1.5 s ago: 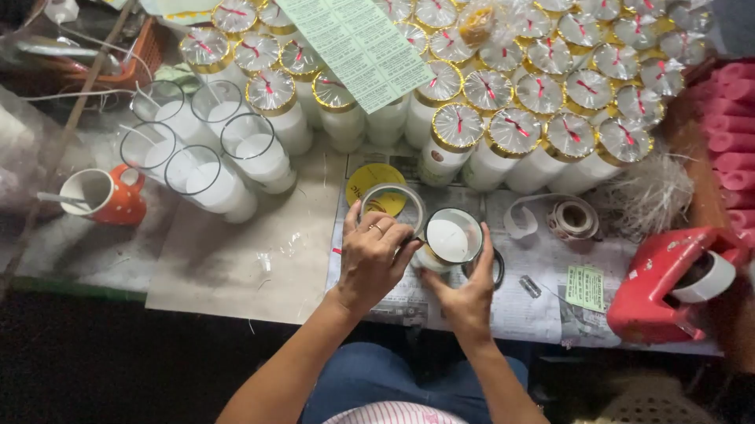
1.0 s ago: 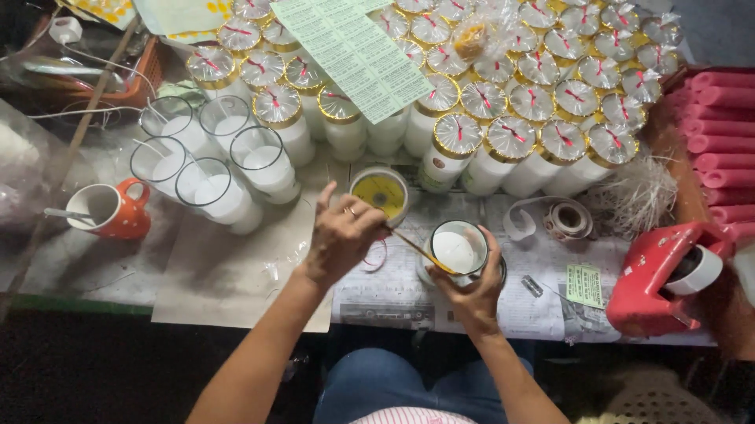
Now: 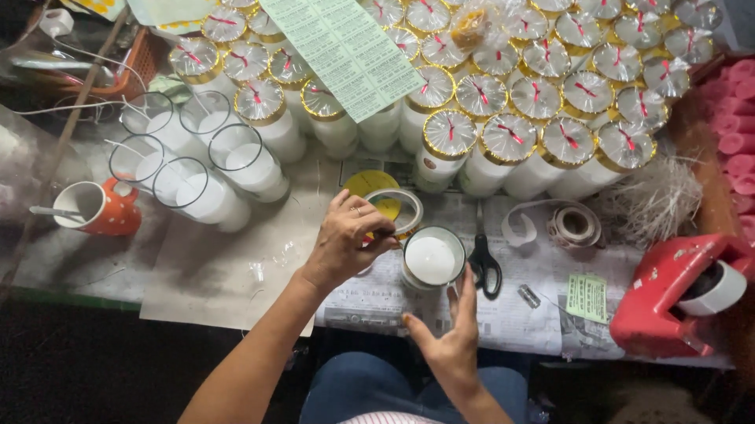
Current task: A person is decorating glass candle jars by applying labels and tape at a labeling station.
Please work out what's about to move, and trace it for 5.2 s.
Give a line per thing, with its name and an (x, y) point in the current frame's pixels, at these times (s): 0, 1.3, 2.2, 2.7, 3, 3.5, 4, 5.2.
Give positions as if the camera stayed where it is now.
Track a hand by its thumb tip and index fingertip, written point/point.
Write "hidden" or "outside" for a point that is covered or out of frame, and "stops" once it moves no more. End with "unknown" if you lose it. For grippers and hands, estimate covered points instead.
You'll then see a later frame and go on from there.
roll of gold tape: (393, 213) (392, 191) (365, 228) (355, 217) (366, 191) (389, 202) (369, 217) (375, 216)
left hand: (398, 245)/(390, 234) (403, 223)/(396, 212) (401, 259)/(384, 253) (374, 248)/(365, 248) (382, 220)/(374, 212) (399, 235)/(390, 224) (399, 256)/(383, 248) (401, 239)/(390, 233)
right hand: (406, 316)/(469, 267) (414, 282)/(448, 219) (409, 295)/(469, 245) (407, 269)/(465, 233) (407, 278)/(452, 230) (420, 293)/(435, 214) (416, 300)/(461, 239) (478, 275)/(493, 255)

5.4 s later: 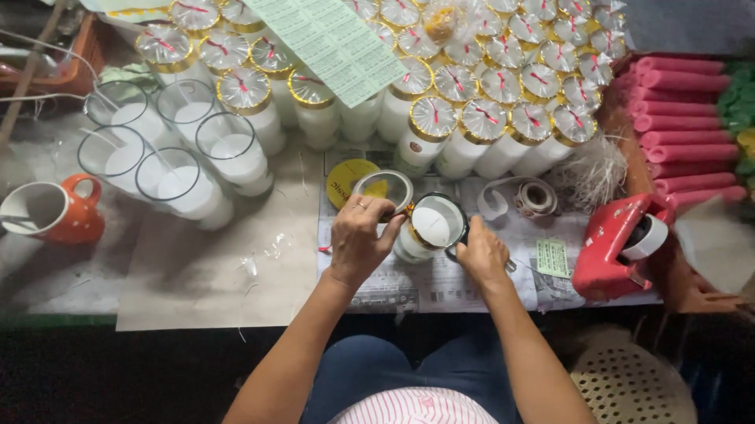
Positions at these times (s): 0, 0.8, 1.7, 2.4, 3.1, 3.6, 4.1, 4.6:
roll of gold tape: (382, 196) (384, 186) (385, 180) (315, 210) (313, 220) stops
black-handled scissors: (461, 231) (438, 215) (437, 212) (468, 217) (455, 242) stops
strip of clear tape: hidden hidden hidden hidden hidden hidden (652, 273) (557, 299)
left hand: (405, 216)/(394, 214) (392, 217)/(391, 211) (392, 211)/(395, 214) (335, 240)/(336, 215) (444, 255)/(418, 200) (455, 258)/(397, 202) (429, 258)/(379, 207) (416, 260)/(377, 215)
right hand: (458, 245)/(472, 230) (488, 230)/(502, 215) (434, 196)/(433, 192) (476, 239)/(478, 229) (622, 299)/(621, 291) (644, 264)/(641, 274) (662, 277)/(666, 281) (568, 297)/(569, 295)

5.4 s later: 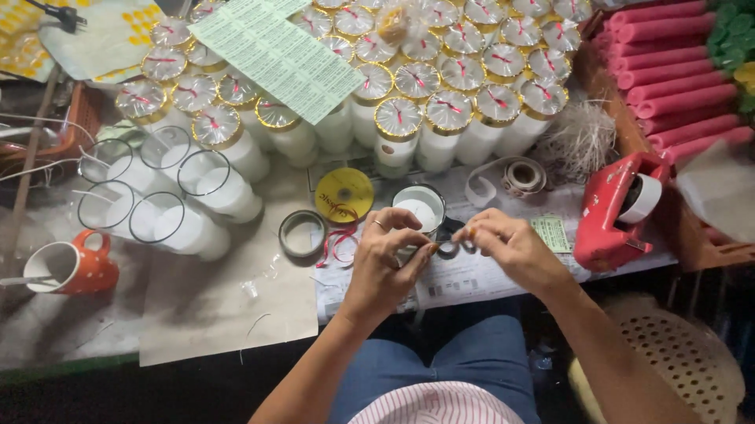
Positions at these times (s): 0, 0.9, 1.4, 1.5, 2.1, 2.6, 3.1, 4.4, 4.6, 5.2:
strip of clear tape: (445, 241) (430, 239) (417, 235) (418, 234) (418, 226) (421, 229) (418, 234) hidden hidden hidden
strip of clear tape: hidden hidden hidden hidden hidden hidden hidden (605, 282) (582, 274) (460, 245)
left hand: (433, 246)/(430, 248) (407, 240)/(400, 237) (394, 233)/(389, 231) (398, 231)/(391, 227) (393, 214)/(387, 213) (410, 232)/(417, 226) (409, 235)/(401, 227) (385, 236)/(377, 227) (385, 238)/(376, 227) (445, 238)/(385, 193)
right hand: (472, 232)/(463, 242) (455, 236)/(455, 234) (442, 235)/(446, 234) (442, 232)/(445, 230) (445, 217)/(449, 213) (426, 230)/(421, 224) (428, 232)/(438, 235) (621, 278)/(620, 278) (601, 268)/(597, 269) (467, 251)/(466, 255)

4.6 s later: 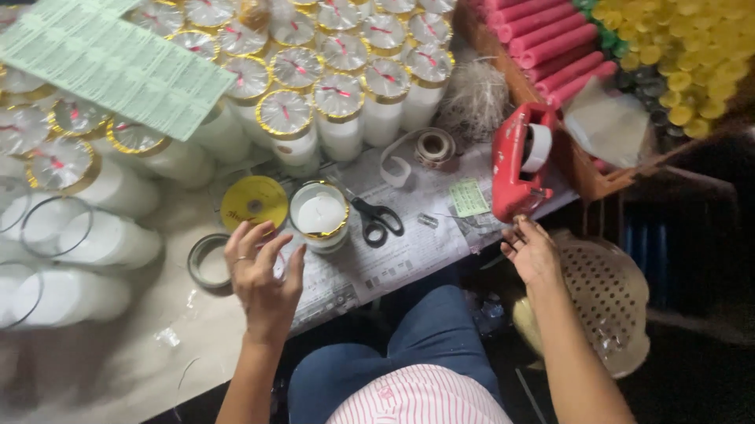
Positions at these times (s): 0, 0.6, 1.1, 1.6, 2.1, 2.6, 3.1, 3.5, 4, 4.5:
strip of clear tape: (506, 227) (380, 236) (330, 253) (336, 272) (337, 248) (335, 240) (334, 230) (329, 239) (333, 239) hidden
left hand: (303, 246)/(289, 238) (366, 230)/(289, 200) (320, 261)/(315, 263) (327, 267)/(325, 271) (309, 255)/(304, 253) (309, 244)/(302, 244) (307, 233)/(304, 230) (302, 245)/(301, 244) (320, 233)/(322, 240) (345, 234)/(333, 233)
right hand: (520, 218)/(517, 220) (387, 240)/(387, 245) (344, 247)/(351, 257) (403, 255)/(366, 235) (364, 237)/(368, 236) (361, 230)/(366, 230) (360, 215)/(363, 210) (356, 236)/(352, 234) (338, 238)/(343, 236) (561, 168)/(569, 165)

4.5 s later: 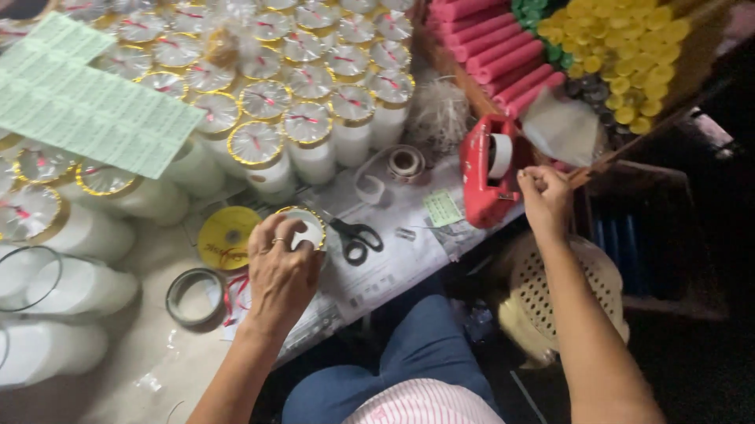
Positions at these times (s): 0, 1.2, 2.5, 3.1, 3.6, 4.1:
strip of clear tape: hidden (444, 240) (310, 285) (313, 266) (310, 259) (307, 248)
left hand: (321, 255)/(308, 255) (313, 279)/(255, 215) (295, 281)/(292, 283) (290, 274)/(285, 271) (285, 262)/(279, 260) (281, 248)/(273, 248)
right hand: (521, 173)/(528, 169) (456, 243)/(456, 244) (366, 251)/(348, 241) (336, 254)/(338, 252) (333, 248)/(334, 246) (331, 238)/(337, 221)

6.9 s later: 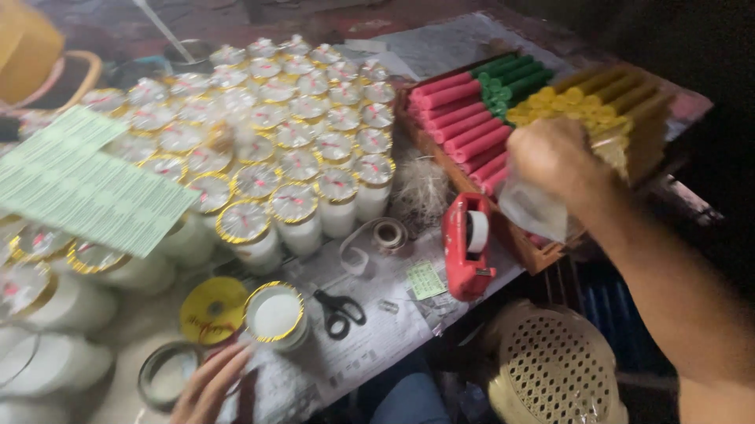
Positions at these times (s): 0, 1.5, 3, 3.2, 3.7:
clear plastic wrap sheet: (554, 188) outside (315, 423) (319, 397) (274, 423)
left hand: (267, 369)/(263, 343) outside/(273, 414) outside outside (223, 413)/(210, 421)
right hand: (517, 173)/(514, 178) (336, 412)/(346, 417) (323, 394)/(332, 380) (336, 361)/(339, 351) outside/(324, 414)

